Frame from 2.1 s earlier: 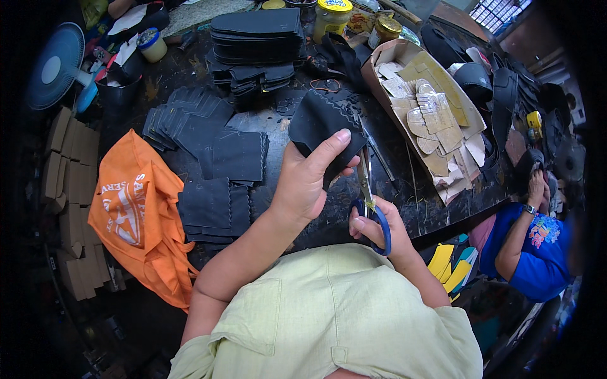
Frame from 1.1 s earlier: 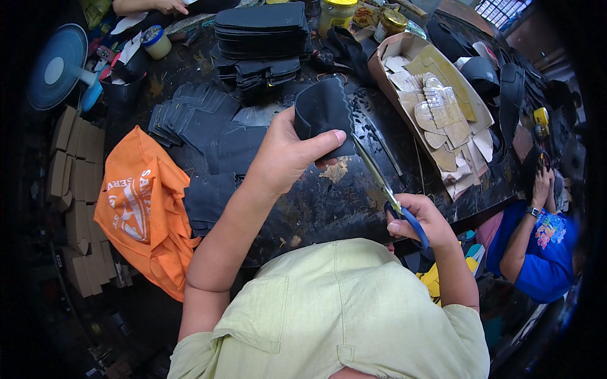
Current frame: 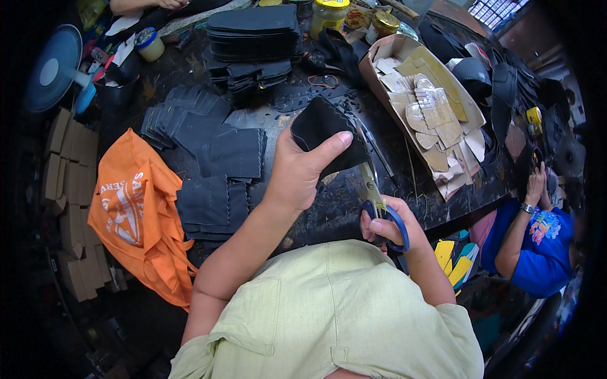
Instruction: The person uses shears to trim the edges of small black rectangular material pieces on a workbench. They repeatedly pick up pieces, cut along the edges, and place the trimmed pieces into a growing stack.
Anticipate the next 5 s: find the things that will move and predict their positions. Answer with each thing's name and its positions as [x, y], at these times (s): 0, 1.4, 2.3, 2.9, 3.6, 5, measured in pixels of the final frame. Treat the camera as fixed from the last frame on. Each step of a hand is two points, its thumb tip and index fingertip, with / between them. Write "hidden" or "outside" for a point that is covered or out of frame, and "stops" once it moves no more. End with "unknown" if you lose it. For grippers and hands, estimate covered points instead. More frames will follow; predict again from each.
blue-handled shears: [377, 199] [384, 202] [370, 206] [384, 203] [382, 203] [388, 208]
black rectangular material piece: [328, 131] [322, 131] [337, 144] [324, 132] [335, 140] [328, 158]
left hand: [347, 138]/[338, 119] [340, 144]/[335, 121] [351, 145]/[345, 134] [342, 139]/[336, 122] [351, 143]/[346, 125] [345, 147]/[331, 138]
right hand: [366, 224]/[368, 223] [381, 233]/[389, 229] [351, 223]/[356, 222] [378, 232]/[387, 228] [371, 228]/[378, 226] [386, 238]/[392, 234]

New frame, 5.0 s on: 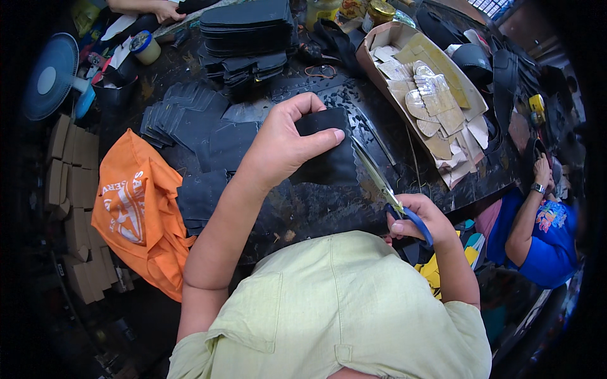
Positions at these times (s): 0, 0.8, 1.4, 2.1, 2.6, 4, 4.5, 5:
blue-handled shears: [391, 197] [384, 196] [378, 197] [389, 194] [390, 195] [392, 194] [385, 194] [382, 201]
black rectangular material piece: [326, 147] [343, 150] [348, 149] [326, 150] [332, 153] [331, 155] [339, 155] [360, 162]
left hand: [343, 135]/[328, 127] [352, 134]/[339, 126] [348, 129]/[340, 122] [338, 132]/[330, 122] [342, 135]/[333, 126] [343, 132]/[338, 121] [346, 132]/[338, 125] [354, 133]/[347, 129]
right hand: [389, 229]/[396, 224] [376, 223]/[380, 220] [361, 218]/[367, 216] [384, 226]/[393, 219] [384, 226]/[393, 220] [386, 224]/[397, 221] [377, 220]/[386, 219] [361, 213]/[363, 208]

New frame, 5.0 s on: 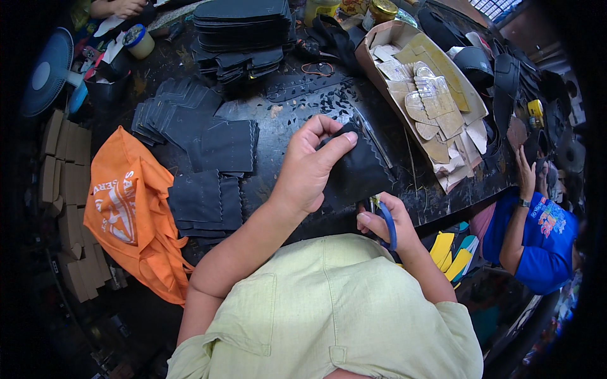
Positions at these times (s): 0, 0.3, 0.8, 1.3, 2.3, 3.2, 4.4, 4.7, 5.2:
blue-handled shears: [377, 205] [380, 196] [385, 196] [387, 198] [383, 216] [378, 203] [349, 128] stops
black rectangular material piece: [357, 167] [334, 159] [328, 159] [329, 161] [357, 184] [316, 191] [192, 217] stops
left hand: [352, 136]/[345, 132] [341, 132]/[337, 120] [339, 132]/[336, 124] [341, 134]/[339, 125] [356, 146]/[349, 139] [332, 156]/[329, 138] [234, 176]/[197, 128] [227, 157]/[205, 116] [225, 154]/[216, 116]
right hand: [356, 217]/[358, 212] [370, 224]/[376, 220] [380, 224]/[389, 221] [376, 224]/[389, 219] [360, 223]/[360, 212] [370, 227]/[384, 226] [332, 144]/[340, 147] stops

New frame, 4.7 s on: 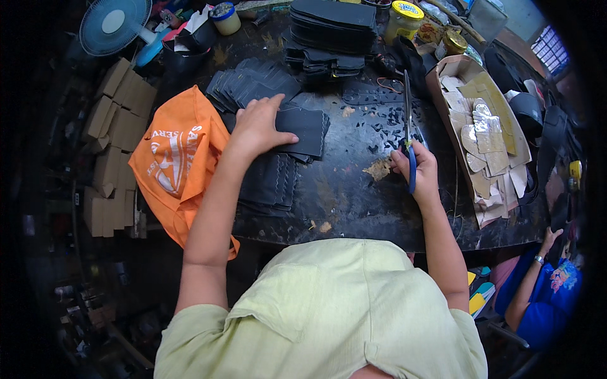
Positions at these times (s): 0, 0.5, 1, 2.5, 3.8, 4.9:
blue-handled shears: [409, 140] [409, 140] hidden [417, 142] [441, 133] [435, 166]
black rectangular material piece: [296, 131] [296, 131] [297, 130] [336, 115] [393, 149] [369, 108]
left hand: [293, 140]/[281, 99] [292, 137]/[291, 102] [296, 135]/[297, 110] [328, 108]/[331, 94] [344, 144]/[402, 128] [389, 126]/[387, 118]

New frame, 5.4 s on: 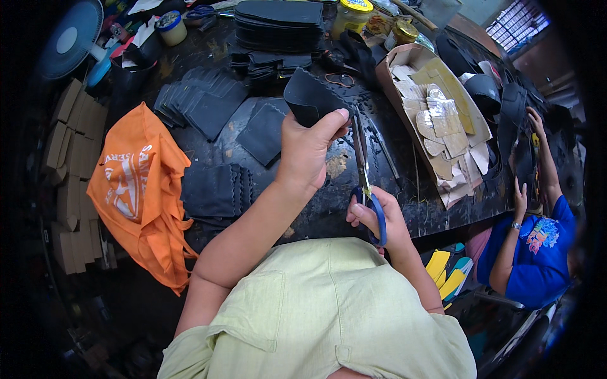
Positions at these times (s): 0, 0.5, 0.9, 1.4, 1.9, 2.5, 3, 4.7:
blue-handled shears: [365, 188] [364, 188] [370, 192] [383, 202] [383, 202] [380, 203] [376, 198] [381, 207]
black rectangular material piece: [314, 99] [313, 98] [320, 100] [326, 109] [327, 109] [327, 109] [332, 113] [332, 116]
left hand: [342, 111]/[336, 104] [342, 114]/[334, 104] [344, 121]/[338, 110] [345, 135]/[337, 122] [347, 138]/[340, 123] [347, 134]/[340, 123] [354, 131]/[351, 124] [352, 141]/[341, 129]
right hand: [349, 207]/[354, 207] [347, 205]/[357, 208] [355, 213]/[362, 215] [377, 231]/[383, 229] [376, 232]/[384, 230] [369, 229]/[379, 229] [369, 225]/[369, 225] [372, 233]/[384, 234]

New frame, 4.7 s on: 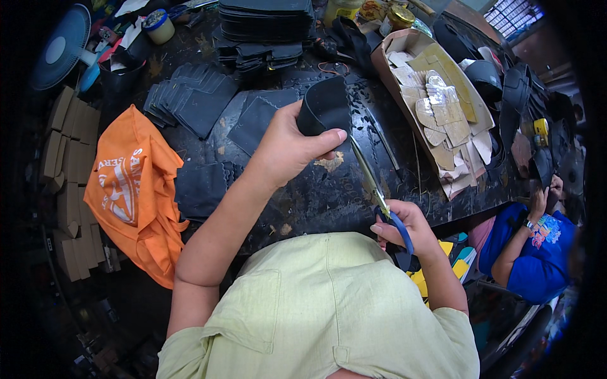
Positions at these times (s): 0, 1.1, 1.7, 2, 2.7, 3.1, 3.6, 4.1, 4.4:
black rectangular material piece: [325, 107] [327, 115] [330, 114] [332, 116] [342, 128] [346, 124] [346, 129] [336, 122] [334, 122]
left hand: [347, 134]/[335, 121] [347, 125]/[341, 124] [350, 129]/[343, 127] [350, 132]/[343, 129] [361, 134]/[356, 132] [359, 134]/[354, 128] [360, 136]/[356, 125] [353, 134]/[345, 117] [353, 137]/[345, 118]
right hand: [372, 228]/[384, 229] [372, 225]/[378, 226] [377, 228]/[386, 226] [377, 226]/[389, 226] [356, 221]/[360, 219] [368, 223]/[375, 225] [363, 218]/[370, 220] [378, 230]/[384, 229] [378, 230]/[388, 229]

